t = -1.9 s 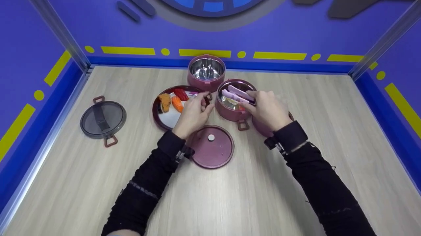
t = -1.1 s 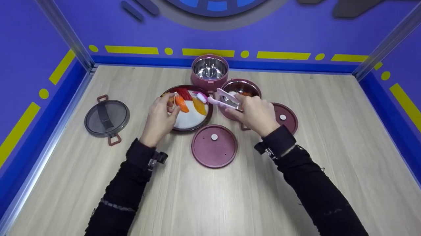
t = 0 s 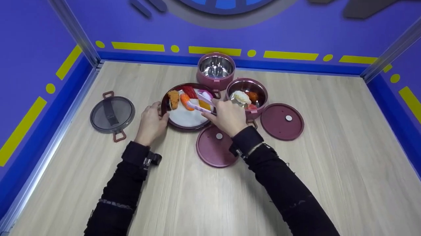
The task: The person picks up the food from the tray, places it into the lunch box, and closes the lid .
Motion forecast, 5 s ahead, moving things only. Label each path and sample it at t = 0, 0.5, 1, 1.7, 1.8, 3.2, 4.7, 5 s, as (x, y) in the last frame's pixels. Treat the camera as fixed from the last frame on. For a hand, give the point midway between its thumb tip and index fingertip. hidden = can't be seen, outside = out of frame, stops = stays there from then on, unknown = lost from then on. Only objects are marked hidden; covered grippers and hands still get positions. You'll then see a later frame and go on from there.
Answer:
pink tongs: (203, 105) (196, 107) (195, 106) (196, 106) (197, 106) (203, 99) (222, 93) (231, 91)
orange salmon sushi: (186, 102) (186, 102) (186, 100) (187, 100) (187, 100) (190, 92) (209, 84) (218, 81)
left hand: (166, 110) (168, 111) (168, 111) (168, 111) (168, 111) (172, 106) (200, 96) (210, 95)
right hand: (210, 112) (205, 115) (204, 113) (206, 115) (207, 115) (211, 108) (229, 101) (237, 98)

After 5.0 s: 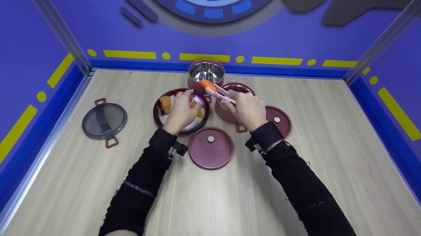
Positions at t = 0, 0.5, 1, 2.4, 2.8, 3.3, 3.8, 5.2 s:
pink tongs: (220, 94) (235, 95) (243, 102) (242, 107) (245, 104) (244, 103) (242, 94) (226, 96)
orange salmon sushi: (208, 86) (224, 86) (232, 95) (229, 106) stops
left hand: (200, 99) (214, 98) (221, 99) (222, 100) (222, 100) (222, 101) (220, 100) (189, 98)
right hand: (226, 101) (243, 106) (251, 112) (249, 116) (251, 113) (251, 112) (252, 103) (234, 104)

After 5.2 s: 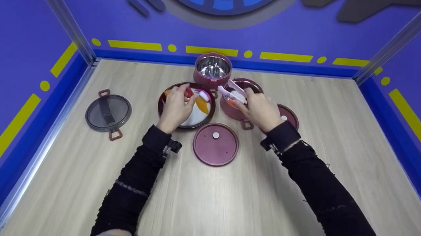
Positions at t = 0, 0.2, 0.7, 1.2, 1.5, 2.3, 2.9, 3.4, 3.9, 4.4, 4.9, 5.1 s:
pink tongs: (234, 92) (228, 94) (217, 98) (211, 97) (210, 98) (208, 95) (208, 99) (205, 100) (206, 100) (208, 99) (208, 99) (211, 97)
left hand: (196, 93) (187, 93) (165, 97) (156, 104) (158, 107) (160, 109) (162, 109) (162, 110) (163, 110) (164, 110) (163, 109) (162, 105)
right hand: (242, 100) (237, 100) (227, 107) (219, 107) (218, 105) (218, 104) (216, 104) (216, 109) (217, 109) (217, 110) (218, 109) (220, 107)

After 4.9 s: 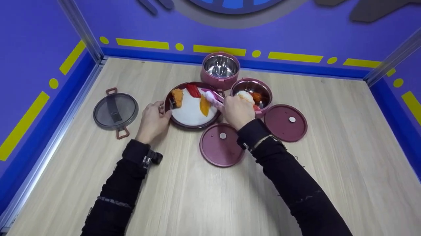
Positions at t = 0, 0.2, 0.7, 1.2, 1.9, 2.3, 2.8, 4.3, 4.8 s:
pink tongs: (216, 99) (219, 97) (232, 92) (255, 91) (272, 96) (271, 100) (266, 99) (267, 101) (268, 98)
purple and white sushi: (210, 96) (212, 93) (224, 88) (245, 85) (263, 91) (261, 96) (258, 98) (259, 107) (260, 108)
left hand: (170, 108) (169, 104) (186, 95) (213, 95) (238, 96) (239, 95) (238, 95) (239, 98) (240, 97)
right hand: (226, 110) (228, 107) (240, 103) (260, 102) (277, 107) (278, 111) (273, 110) (276, 112) (274, 109)

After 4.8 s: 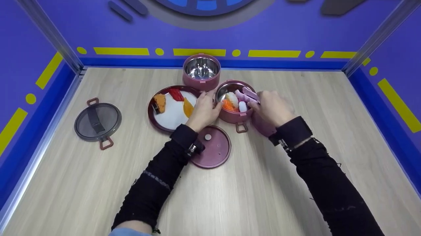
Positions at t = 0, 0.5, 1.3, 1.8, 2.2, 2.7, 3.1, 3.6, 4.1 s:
pink tongs: (248, 96) (235, 91) (195, 109) (194, 109) (192, 110) (192, 112) (192, 111) (196, 109) (199, 104)
yellow sushi: (188, 108) (188, 108) (188, 108) (188, 108) (186, 107) (187, 105) (188, 105) (190, 103) (193, 97)
left hand: (222, 98) (194, 96) (144, 104) (149, 108) (151, 109) stops
right hand: (256, 106) (242, 102) (206, 120) (204, 119) (201, 120) (202, 119) (203, 118) (206, 118) (209, 113)

